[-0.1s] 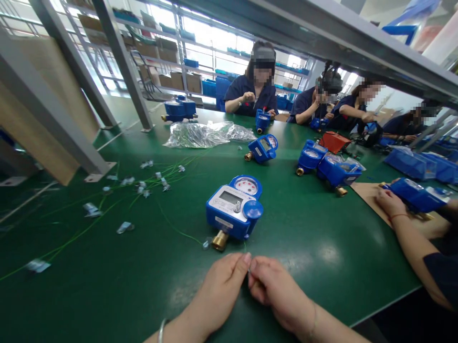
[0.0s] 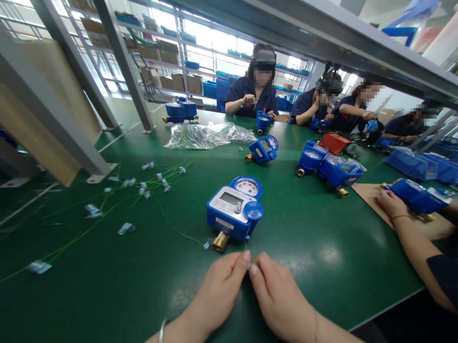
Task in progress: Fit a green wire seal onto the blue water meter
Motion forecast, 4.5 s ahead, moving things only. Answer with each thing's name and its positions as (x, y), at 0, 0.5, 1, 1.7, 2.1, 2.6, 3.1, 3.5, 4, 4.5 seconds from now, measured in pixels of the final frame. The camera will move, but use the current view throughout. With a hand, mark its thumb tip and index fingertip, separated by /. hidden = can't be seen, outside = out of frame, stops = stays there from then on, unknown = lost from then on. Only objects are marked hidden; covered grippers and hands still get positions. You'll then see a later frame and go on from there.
blue water meter: (235, 212) (235, 212) (235, 212) (235, 212) (235, 212) (235, 212) (242, 212) (257, 215) stops
green wire seal: (250, 267) (250, 262) (249, 258) (248, 249) (246, 242) (245, 244) (268, 237) (289, 231) stops
left hand: (251, 253)/(248, 279) (250, 248)/(248, 272) (248, 242)/(247, 265) (247, 238)/(246, 261) (245, 238)/(246, 258) (212, 219)/(202, 204) (220, 222)/(216, 210) (229, 231)/(223, 219) (233, 234)/(224, 221) (235, 238)/(227, 224)
right hand: (254, 270)/(251, 281) (253, 267)/(250, 274) (250, 259)/(253, 266) (250, 253)/(253, 261) (249, 241)/(251, 250) (264, 221)/(270, 201) (273, 201)/(262, 189) (291, 193)/(274, 190) (292, 193)/(276, 189) (297, 193)/(276, 189)

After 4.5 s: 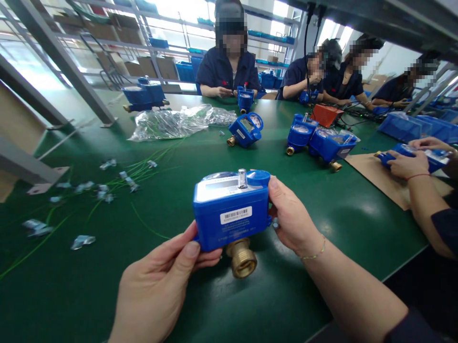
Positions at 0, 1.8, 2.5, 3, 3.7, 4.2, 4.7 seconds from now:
blue water meter: (233, 214) (247, 198) stops
green wire seal: (150, 230) (310, 247) hidden hidden hidden hidden hidden
left hand: (204, 244)/(199, 226) (265, 307)/(282, 280) (262, 230)/(265, 230) (261, 233)/(266, 232) (261, 232)/(265, 226) stops
right hand: (277, 178)/(252, 177) (321, 216)/(306, 207) (299, 204)/(290, 208) (295, 202)/(288, 209) (285, 199)/(281, 205) (286, 201)/(283, 206) (285, 204)/(284, 210)

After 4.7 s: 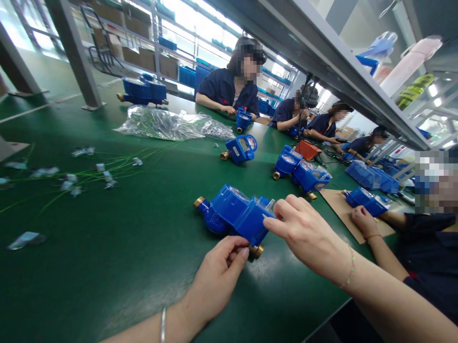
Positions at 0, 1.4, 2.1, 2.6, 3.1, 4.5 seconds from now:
green wire seal: hidden (281, 264) (280, 261) (273, 267) (273, 266) (262, 272)
left hand: (249, 252)/(251, 247) (262, 309)/(251, 331) (261, 275)/(254, 285) (258, 276)/(248, 290) (258, 275)/(249, 289) (268, 275)/(263, 273)
right hand: (275, 225)/(274, 232) (288, 255)/(280, 253) (285, 267)/(284, 250) (278, 273)/(278, 256) (279, 273)/(277, 258) (263, 286)/(272, 252)

